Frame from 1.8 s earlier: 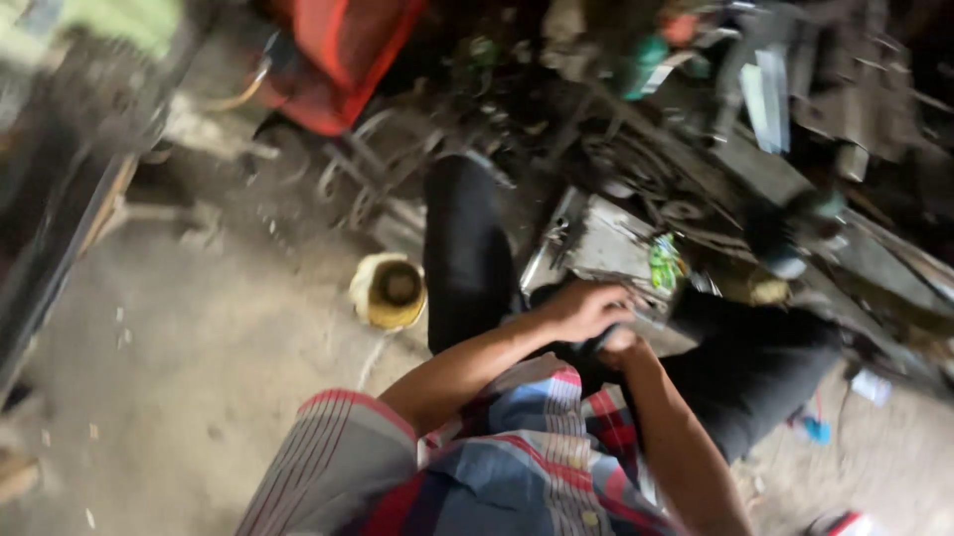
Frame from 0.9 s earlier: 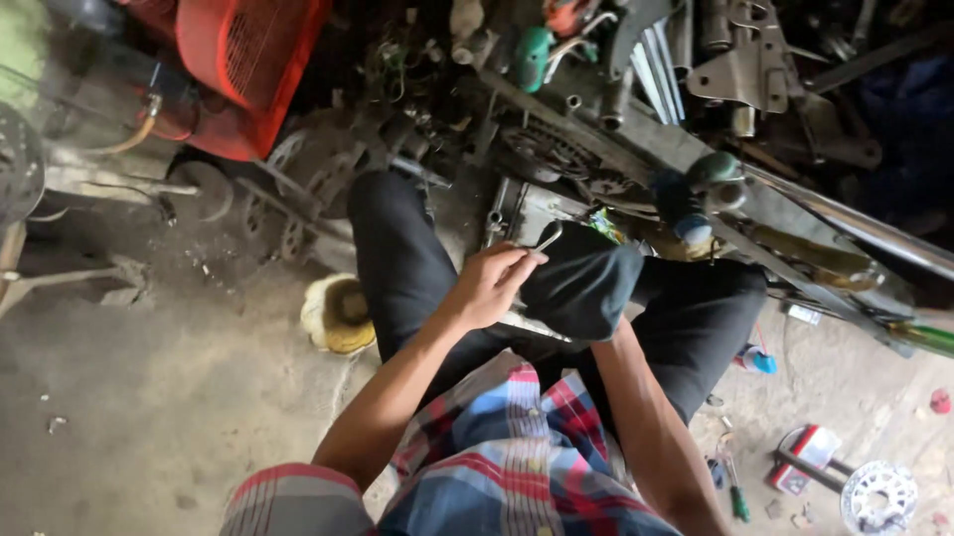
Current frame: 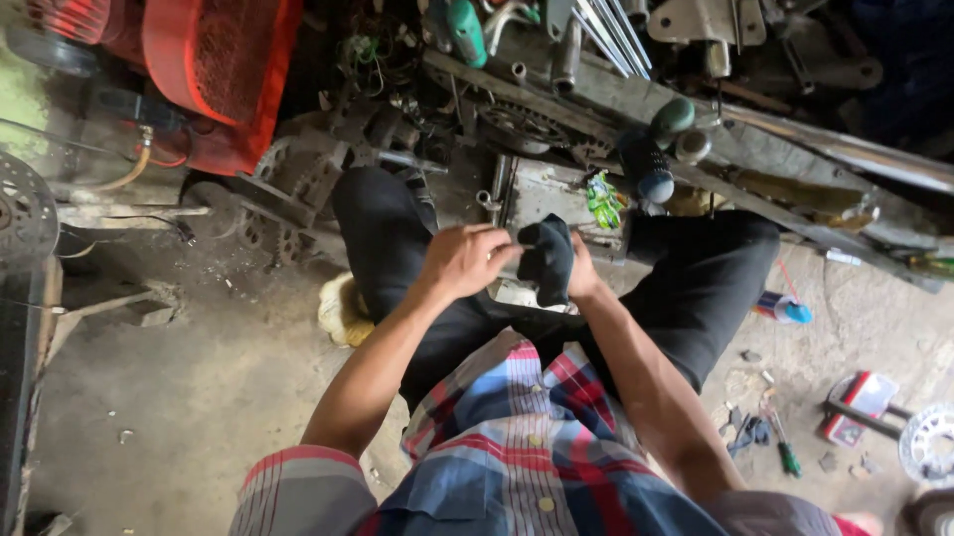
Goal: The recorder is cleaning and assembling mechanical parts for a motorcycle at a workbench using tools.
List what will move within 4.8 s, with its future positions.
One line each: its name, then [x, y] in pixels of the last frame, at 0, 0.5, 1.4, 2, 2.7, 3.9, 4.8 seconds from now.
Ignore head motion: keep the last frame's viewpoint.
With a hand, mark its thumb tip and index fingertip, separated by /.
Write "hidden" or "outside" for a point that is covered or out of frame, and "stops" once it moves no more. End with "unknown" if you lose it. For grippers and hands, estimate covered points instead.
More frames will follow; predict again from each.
dark cleaning rag: [547, 258] [571, 252] [543, 233] [553, 226] [553, 211] [561, 228] [536, 220]
long silver hex key: [519, 247] [540, 224] [530, 220] [522, 225] [522, 219] [514, 229] [530, 247]
left hand: [518, 248]/[505, 252] [522, 231]/[508, 240] [512, 229]/[486, 249] [511, 234]/[487, 253] [509, 230]/[494, 252] [510, 229]/[501, 260] [521, 240]/[520, 281]
right hand: [556, 232]/[540, 241] [560, 238]/[558, 229] [562, 213]/[549, 216] [564, 219]/[564, 222] [567, 215]/[562, 210] [584, 213]/[576, 205] [563, 212]/[553, 210]

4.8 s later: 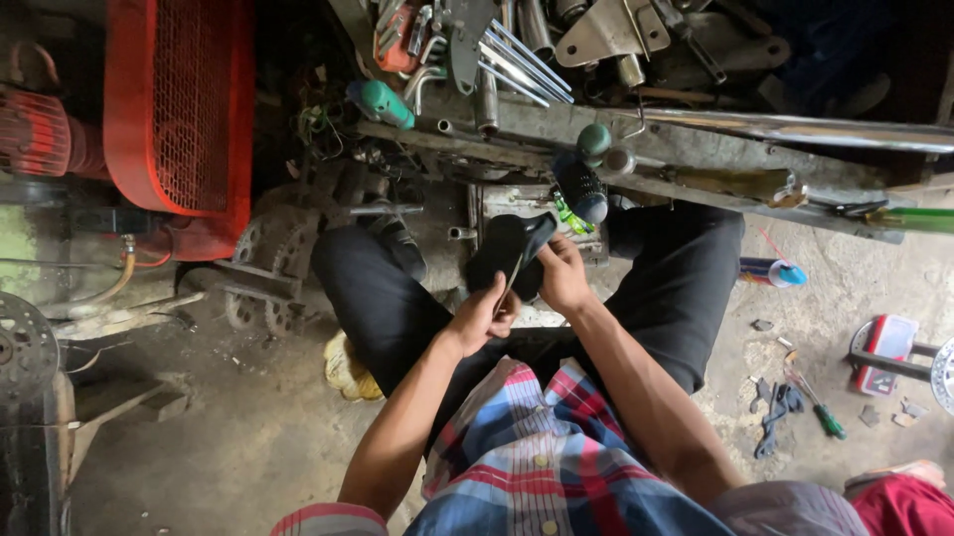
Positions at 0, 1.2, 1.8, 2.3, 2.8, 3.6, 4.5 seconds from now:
dark cleaning rag: [510, 253] [509, 263] [488, 290] [490, 293] [494, 284] [490, 285] [503, 277]
long silver hex key: [510, 280] [484, 242] [471, 287] [443, 264] [475, 286] [458, 284] [431, 262]
left hand: [500, 275]/[507, 315] [471, 291]/[473, 285] [472, 295]/[465, 292] [412, 258]/[412, 255] [481, 297]/[476, 286] [443, 262]/[448, 271] [433, 262]/[444, 259]
right hand: [534, 240]/[524, 240] [516, 259]/[504, 260] [497, 292]/[486, 294] [495, 289]/[483, 294] [493, 282]/[485, 284] [503, 296]/[494, 290] [511, 285]/[496, 281]

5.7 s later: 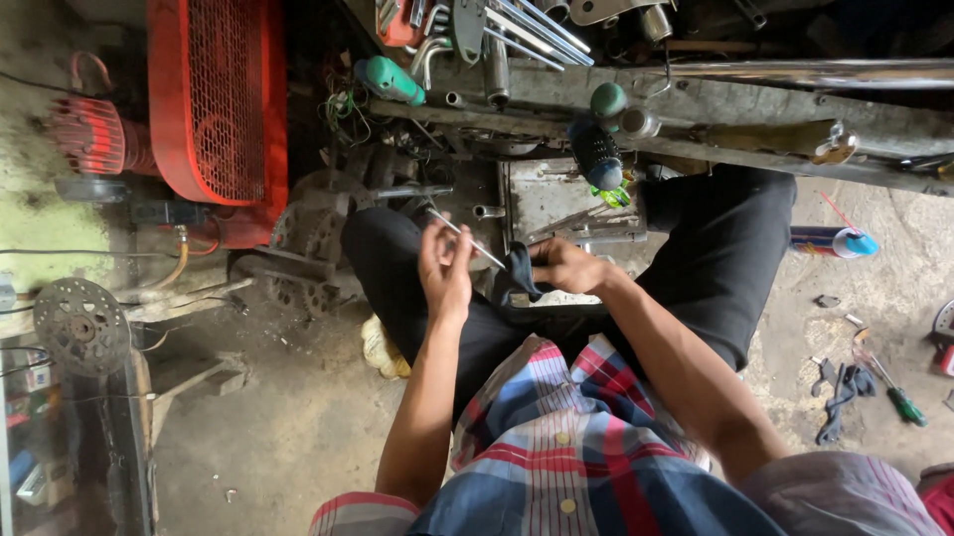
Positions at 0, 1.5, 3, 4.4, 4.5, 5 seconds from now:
dark cleaning rag: [519, 272] [520, 276] [514, 260] [547, 262] [542, 264] [543, 242]
long silver hex key: [468, 240] [481, 240] [499, 250] [538, 261] [544, 255] [527, 238]
left hand: [465, 234]/[450, 214] [455, 232]/[450, 229] [501, 253]/[496, 260] [489, 241]/[493, 231] [491, 242]/[496, 233] [492, 241]/[500, 243]
right hand: [520, 279]/[512, 278] [533, 280]/[530, 277] [520, 254]/[517, 260] [561, 230]/[541, 239] [563, 230]/[545, 239] [561, 218]/[547, 231]

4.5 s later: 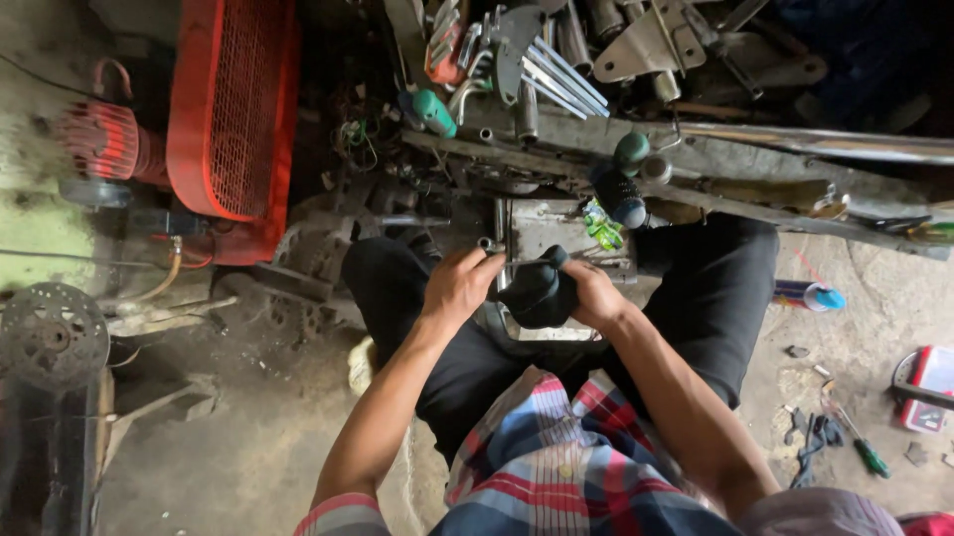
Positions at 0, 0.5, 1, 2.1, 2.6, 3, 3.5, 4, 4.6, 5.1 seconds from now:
dark cleaning rag: [540, 292] [543, 271] [553, 261] [529, 275] [559, 263] [665, 283] [720, 157] outside [703, 44] [692, 35]
long silver hex key: [543, 283] [528, 266] [512, 248] [513, 237] [513, 265] [690, 216] [723, 73] outside outside outside
hex key set in dark green holder: [534, 63] [534, 63] [534, 63] [534, 63] [534, 63] [534, 63] [510, 73] [522, 57] [587, 58] [591, 58]
left hand: [495, 266]/[500, 258] [494, 266]/[500, 269] [500, 258]/[492, 265] [494, 252]/[494, 251] [490, 201]/[494, 199] [521, 102]/[499, 100] [514, 93]/[505, 124] [542, 78]/[527, 109] [595, 80]/[566, 117] [600, 81]/[570, 119]
right hand: [562, 260]/[544, 268] [561, 248]/[546, 261] [569, 241]/[558, 243] [533, 240]/[539, 232] [544, 267]/[558, 258] [732, 239]/[733, 222] unknown

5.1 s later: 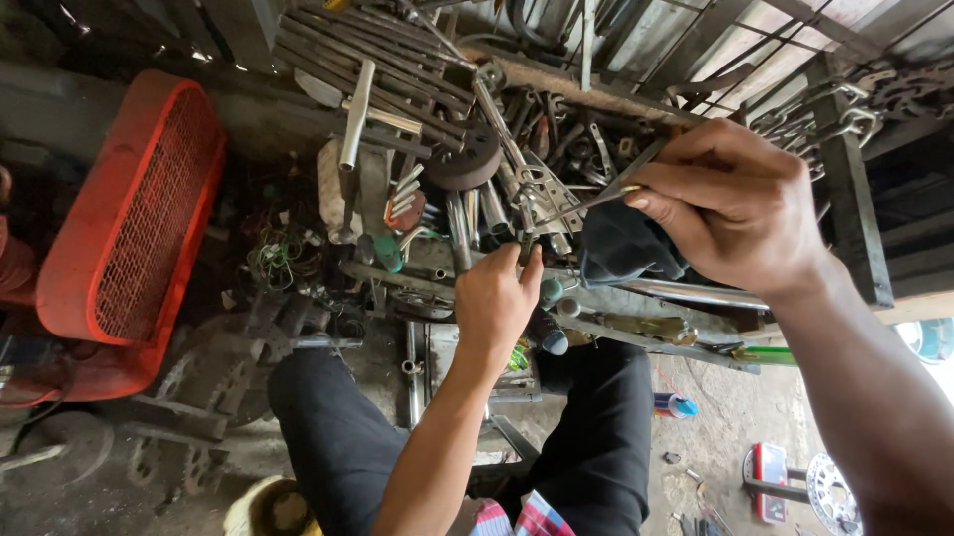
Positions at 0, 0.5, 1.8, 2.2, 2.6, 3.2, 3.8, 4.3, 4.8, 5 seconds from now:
dark cleaning rag: [629, 244] [596, 240] [629, 232] [655, 232] [663, 228] [651, 243] [683, 254] [691, 266] [762, 256] [719, 309]
long silver hex key: [584, 205] [553, 208] [588, 181] [610, 177] [623, 173] [616, 196] [665, 194] [650, 213] [636, 132] [606, 113]
hex key set in dark green holder: [529, 231] [529, 233] [553, 217] [558, 214] [559, 220] [568, 222] [574, 226] [560, 225] [568, 211] [550, 221]
left hand: [540, 249]/[516, 275] [539, 250]/[518, 268] [556, 240]/[546, 233] [557, 235]/[549, 222] [560, 239]/[554, 230] [565, 242]/[554, 231] [566, 244]/[556, 232] [547, 245]/[542, 236] [550, 236]/[547, 220] [512, 255]/[510, 229]
right hand: [630, 202]/[639, 175] [579, 204]/[586, 181] [628, 149]/[636, 131] [652, 147]/[658, 130] [676, 132]/[686, 115] [667, 167]/[672, 163] [714, 170]/[731, 160] [734, 212]/[739, 206] [911, 126]/[896, 130] [829, 206]/[824, 185]

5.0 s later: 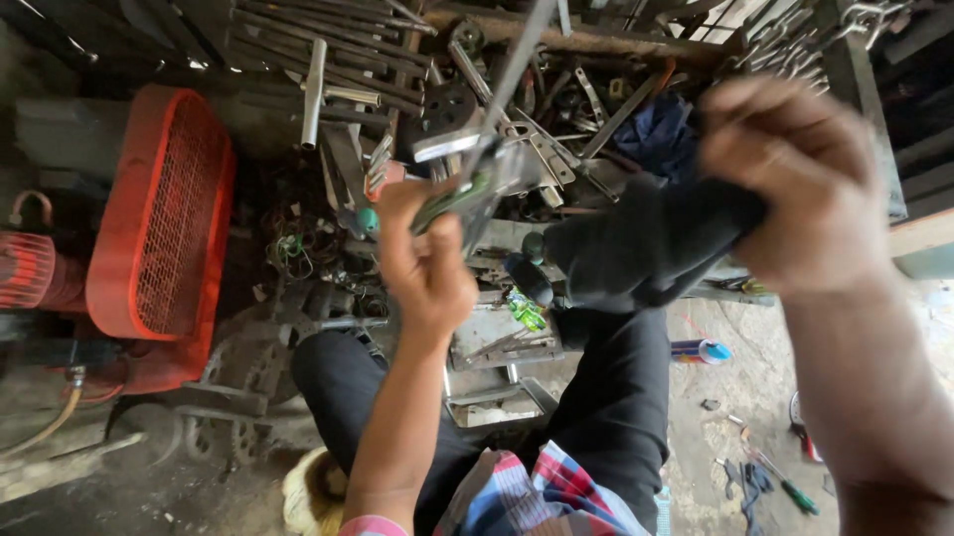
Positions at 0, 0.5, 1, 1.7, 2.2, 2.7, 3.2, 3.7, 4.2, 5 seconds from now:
dark cleaning rag: [648, 246] [539, 277] [498, 297] stops
long silver hex key: [514, 67] [391, 245] [514, 346] [560, 391] [540, 427] [539, 442] [575, 467] hidden hidden outside
hex key set in dark green holder: [470, 182] [390, 337] [470, 399] [486, 419] [493, 439] [488, 438] [493, 453] [524, 513] [520, 503] [527, 497]
small silver hex key: hidden hidden hidden hidden hidden [567, 437] [620, 387] [580, 498] [601, 519] [581, 479]
left hand: [446, 220]/[446, 196] [373, 355]/[368, 332] [442, 386]/[448, 368] [474, 398]/[476, 383] [489, 418]/[494, 406] [484, 413]/[491, 410] [491, 425]/[495, 417] [533, 496]/[528, 469] [526, 487]/[525, 457] [533, 487]/[532, 455]
right hand: [750, 126]/[743, 104] [486, 214]/[486, 186] [513, 357]/[484, 334] [539, 387]/[518, 387] [512, 428]/[511, 424] [558, 450]/[546, 453] [630, 403]/[620, 415] [562, 511]/[574, 524] [587, 525]/[586, 523] [556, 495]/[567, 519]

